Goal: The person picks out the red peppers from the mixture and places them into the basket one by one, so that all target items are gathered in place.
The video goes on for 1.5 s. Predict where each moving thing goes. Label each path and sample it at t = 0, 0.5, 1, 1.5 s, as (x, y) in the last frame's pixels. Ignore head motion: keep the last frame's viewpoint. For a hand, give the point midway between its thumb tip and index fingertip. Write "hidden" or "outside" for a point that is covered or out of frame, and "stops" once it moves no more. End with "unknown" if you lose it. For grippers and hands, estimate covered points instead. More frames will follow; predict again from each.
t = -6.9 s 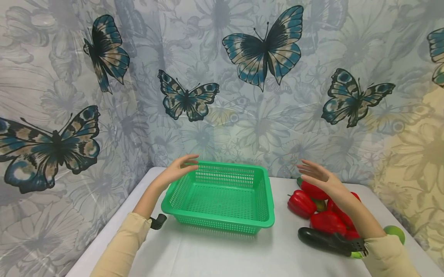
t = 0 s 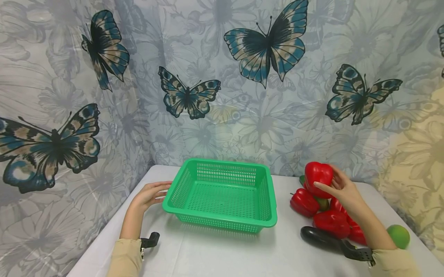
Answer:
red bell pepper: (318, 178) (307, 173) (296, 169) (286, 166)
right hand: (337, 173) (324, 169) (313, 166) (302, 161)

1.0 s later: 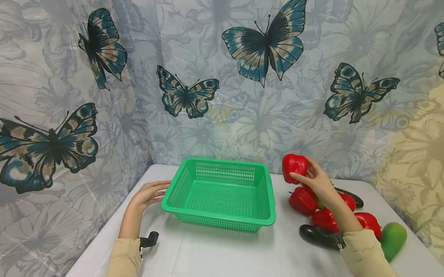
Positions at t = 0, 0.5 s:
red bell pepper: (295, 168) (285, 165)
right hand: (311, 164) (300, 160)

